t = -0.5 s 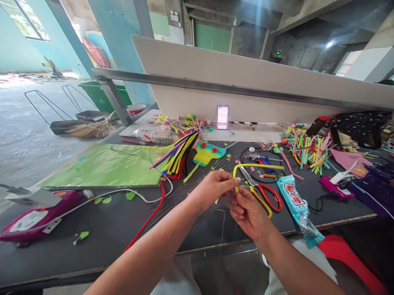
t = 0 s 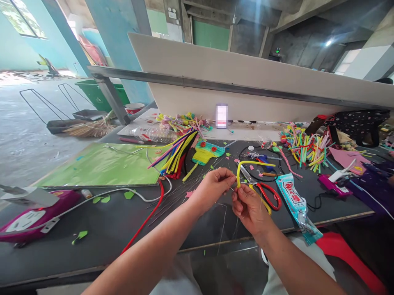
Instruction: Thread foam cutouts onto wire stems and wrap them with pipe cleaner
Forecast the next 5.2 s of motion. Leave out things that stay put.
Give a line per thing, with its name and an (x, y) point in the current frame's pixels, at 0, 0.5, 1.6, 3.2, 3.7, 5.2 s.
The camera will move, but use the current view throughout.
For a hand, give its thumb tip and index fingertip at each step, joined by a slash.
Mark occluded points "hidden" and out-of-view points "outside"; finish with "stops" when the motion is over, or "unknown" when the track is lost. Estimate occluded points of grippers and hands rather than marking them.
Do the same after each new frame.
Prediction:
yellow pipe cleaner: (246, 162) (242, 166) (240, 171) (260, 167) (260, 169) (252, 180)
bunch of thin wire stems: (235, 204) (235, 209) (233, 211) (239, 211) (237, 213) (231, 215)
left hand: (238, 178)/(235, 184) (240, 180)/(236, 188) (234, 170)/(234, 179) (249, 194)/(247, 192) (249, 195)/(246, 199) (246, 194)/(244, 198)

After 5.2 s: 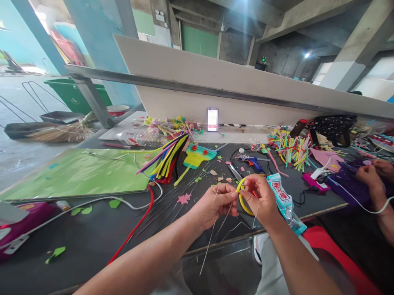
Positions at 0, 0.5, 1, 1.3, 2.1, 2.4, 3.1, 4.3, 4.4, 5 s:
yellow pipe cleaner: (243, 180) (244, 173) (253, 170) (240, 169) (240, 169) (242, 172) (248, 165) (251, 176) (252, 175) (279, 194)
bunch of thin wire stems: (224, 215) (226, 212) (224, 208) (228, 208) (234, 207) (235, 207) (238, 206) (227, 213) (227, 214) (227, 217)
left hand: (238, 193)/(236, 197) (237, 193)/(235, 193) (233, 190)/(233, 189) (234, 192)/(232, 192) (232, 185)/(231, 187) (230, 187)/(233, 183) (227, 180)/(230, 183) (238, 195)/(239, 198) (238, 195)/(239, 198) (239, 200)/(239, 203)
right hand: (242, 191)/(245, 182) (257, 190)/(248, 186) (253, 183)/(236, 189) (234, 194)/(233, 191) (237, 189)/(235, 190) (239, 189)/(237, 189) (242, 191)/(241, 188) (242, 192)/(239, 191) (241, 192)/(239, 191) (243, 193)/(237, 188)

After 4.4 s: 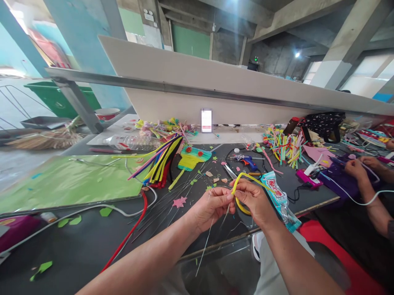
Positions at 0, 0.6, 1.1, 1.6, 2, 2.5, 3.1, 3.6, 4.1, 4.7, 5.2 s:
yellow pipe cleaner: (246, 175) (272, 193) (267, 179) (268, 184) (268, 181) (268, 184) (273, 266) (300, 270) (286, 235) (286, 233) (280, 242)
bunch of thin wire stems: (222, 216) (222, 218) (221, 217) (222, 216) (224, 216) (224, 216) (221, 231) (228, 220) (231, 210) (242, 218) (238, 224)
left hand: (232, 196)/(234, 199) (234, 200)/(234, 203) (232, 199)/(232, 202) (233, 198)/(231, 200) (234, 198)/(232, 200) (233, 199)/(230, 203) (246, 219)/(240, 218) (250, 203)/(242, 206) (249, 195)/(242, 198) (251, 210)/(254, 202) (249, 207)/(253, 207)
right hand: (235, 193)/(233, 192) (238, 193)/(231, 189) (236, 196)/(231, 195) (235, 199)/(232, 195) (234, 195)/(233, 196) (238, 195)/(233, 198) (268, 201)/(262, 197) (260, 197)/(255, 195) (247, 194)/(247, 191) (244, 185)/(245, 189) (245, 187)/(247, 191)

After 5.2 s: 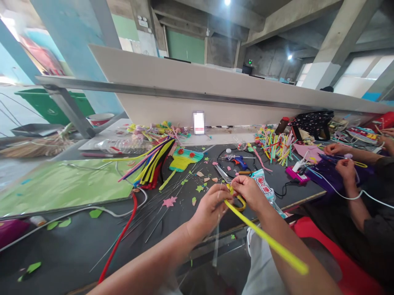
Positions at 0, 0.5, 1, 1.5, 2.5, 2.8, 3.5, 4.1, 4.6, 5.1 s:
yellow pipe cleaner: (259, 231) (271, 244) (246, 242) (217, 240) (205, 242) (196, 235) (196, 235) (199, 238) (197, 236) (189, 239)
bunch of thin wire stems: (220, 217) (226, 223) (230, 216) (224, 216) (213, 229) (210, 220) (210, 223) (216, 212) (215, 213) (210, 225)
left hand: (231, 201)/(234, 201) (231, 217)/(258, 202) (230, 253)/(251, 251) (208, 259)/(221, 259) (227, 204)/(221, 205) (223, 203)/(218, 207) (222, 199)/(217, 208) (218, 194)/(215, 201) (217, 196)/(220, 201) (220, 198)/(218, 205)
right hand: (229, 183)/(231, 187) (234, 187)/(237, 190) (239, 183)/(240, 186) (241, 183)/(241, 187) (223, 189)/(224, 194) (222, 191)/(223, 195) (222, 193)/(224, 198) (219, 188)/(219, 188) (220, 190)/(220, 193) (219, 192)/(220, 196)

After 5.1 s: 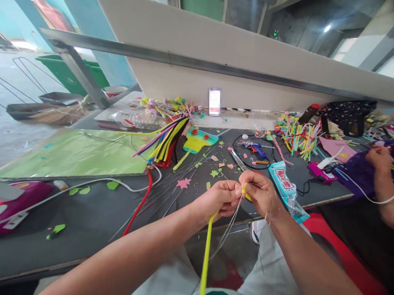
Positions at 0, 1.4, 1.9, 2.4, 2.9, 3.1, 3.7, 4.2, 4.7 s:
yellow pipe cleaner: (209, 232) outside outside outside outside outside outside (249, 290) (262, 289)
bunch of thin wire stems: (232, 220) (306, 239) outside outside (275, 275) (264, 288) (282, 282) (268, 279) (268, 276)
left hand: (245, 191)/(241, 198) (316, 235)/(311, 247) unknown
right hand: (244, 184)/(243, 188) (322, 224)/(318, 232) outside (318, 265)/(307, 261) (294, 243)/(291, 248) (292, 240)/(288, 243) (299, 242)/(296, 250) (278, 252)/(268, 226) (273, 245)/(269, 238)

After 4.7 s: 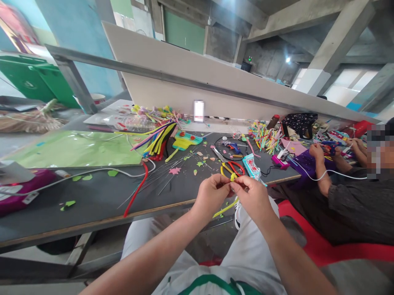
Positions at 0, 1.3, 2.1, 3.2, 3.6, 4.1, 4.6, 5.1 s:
yellow pipe cleaner: (228, 206) (267, 213) (251, 214) (215, 201) (224, 201) (225, 216) (228, 207) (240, 206)
bunch of thin wire stems: (231, 200) (245, 199) (237, 194) (244, 209) (241, 209) (243, 212) stops
left hand: (232, 186)/(231, 186) (242, 169)/(242, 170) (235, 167)/(234, 169) (241, 176)/(232, 178) (229, 177)/(227, 178) (233, 180)/(229, 180) (226, 180)/(224, 181) (234, 180)/(230, 179)
right hand: (234, 184)/(233, 184) (241, 173)/(240, 174) (242, 175)/(238, 177) (237, 183)/(229, 186) (228, 183)/(231, 188) (235, 188)/(229, 195) (228, 189)/(231, 196) (238, 187)/(229, 197)

